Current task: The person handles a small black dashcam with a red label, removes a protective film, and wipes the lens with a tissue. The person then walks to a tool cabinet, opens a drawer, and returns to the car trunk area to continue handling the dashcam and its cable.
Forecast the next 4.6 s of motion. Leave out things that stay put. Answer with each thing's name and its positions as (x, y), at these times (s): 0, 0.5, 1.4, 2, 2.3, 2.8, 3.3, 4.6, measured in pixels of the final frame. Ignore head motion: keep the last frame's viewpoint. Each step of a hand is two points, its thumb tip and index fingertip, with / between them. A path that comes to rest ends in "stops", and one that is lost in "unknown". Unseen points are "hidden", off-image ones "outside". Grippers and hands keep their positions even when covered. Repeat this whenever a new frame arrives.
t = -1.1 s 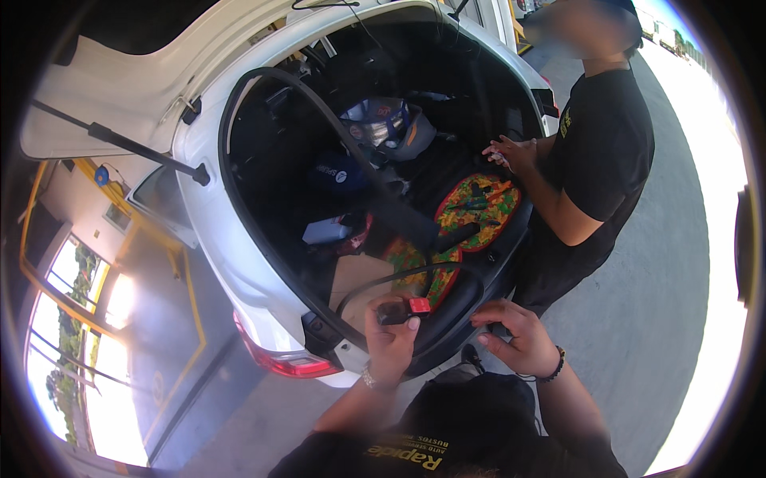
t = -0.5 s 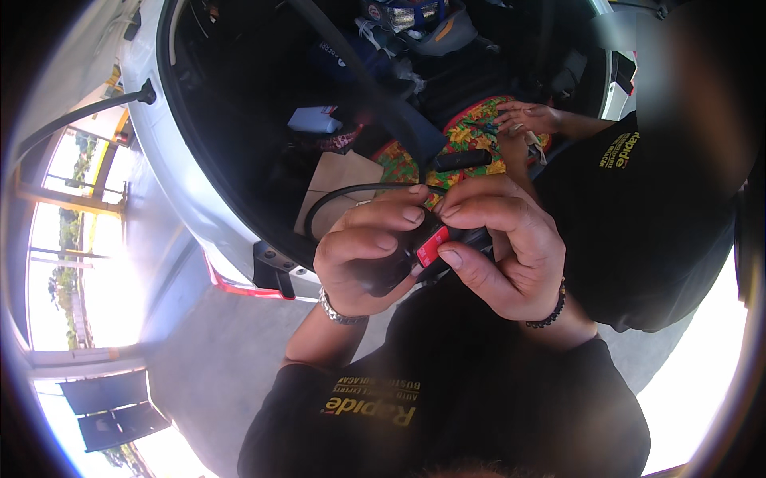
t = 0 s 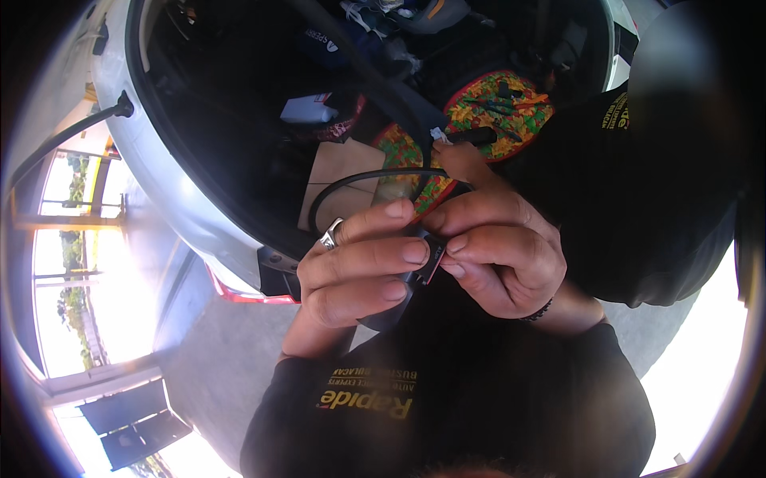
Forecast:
small black dashcam: (405, 277) (362, 265) (340, 276) (354, 276) (357, 273) (354, 285) (352, 281) (361, 310)
red protective film: (436, 264) (386, 259) (358, 280) (373, 277) (378, 271) hidden hidden hidden
left hand: (421, 267)/(389, 280) (380, 258)/(341, 275) (351, 284)/(321, 302) (360, 280)/(334, 302) (362, 281)/(340, 295) (352, 298)/(339, 304) (352, 297)/(335, 300) (375, 316)/(352, 335)
right hand: (440, 254)/(455, 243) (393, 244)/(398, 240) (357, 270)/(361, 260) (380, 264)/(381, 252) (380, 264)/(387, 248) (377, 265)/(386, 259) (380, 263)/(404, 278) (380, 299)/(402, 325)

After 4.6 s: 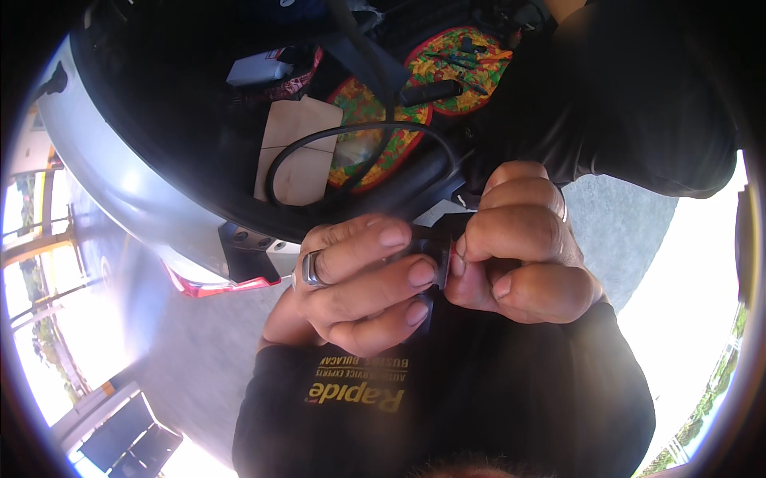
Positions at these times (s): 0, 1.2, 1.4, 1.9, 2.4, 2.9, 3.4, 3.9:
small black dashcam: (423, 270) (467, 284) (422, 241) (261, 164) (169, 7) hidden hidden hidden
left hand: (423, 276)/(416, 304) (491, 292)/(448, 276) (447, 254)/(399, 228) (263, 178)/(243, 149) (181, 37)/(114, 34) unknown
right hand: (450, 251)/(503, 275) (537, 319)/(537, 314) (524, 309)/(524, 300) (454, 219)/(447, 203) outside unknown

